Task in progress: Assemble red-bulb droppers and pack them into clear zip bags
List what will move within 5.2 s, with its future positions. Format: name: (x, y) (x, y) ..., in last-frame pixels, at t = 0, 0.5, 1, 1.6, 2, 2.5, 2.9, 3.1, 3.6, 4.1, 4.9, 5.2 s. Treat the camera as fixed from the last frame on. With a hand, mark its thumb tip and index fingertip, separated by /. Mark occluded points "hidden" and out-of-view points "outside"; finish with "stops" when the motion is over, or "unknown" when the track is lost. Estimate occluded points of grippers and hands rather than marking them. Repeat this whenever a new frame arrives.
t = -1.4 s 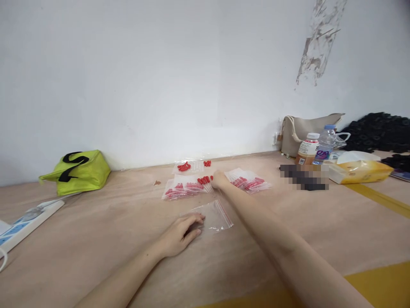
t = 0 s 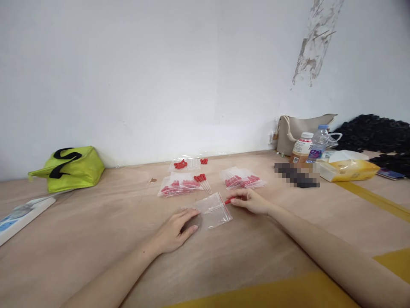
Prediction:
red-bulb dropper: (222, 204) (221, 209) (214, 217) stops
red-bulb dropper: hidden hidden hidden hidden hidden hidden hidden (214, 176) (242, 189) (227, 201) (211, 209) (211, 209)
right hand: (231, 201)/(227, 200) (231, 209)/(229, 206) (226, 217)/(227, 216) (228, 212)/(228, 215) (226, 207)/(225, 199) (213, 183)/(213, 180) unknown

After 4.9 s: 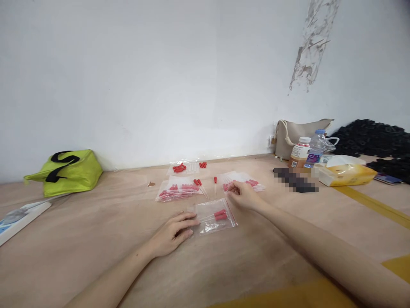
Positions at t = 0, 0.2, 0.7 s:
right hand: (230, 193)/(227, 193) (218, 184)/(216, 183) unknown

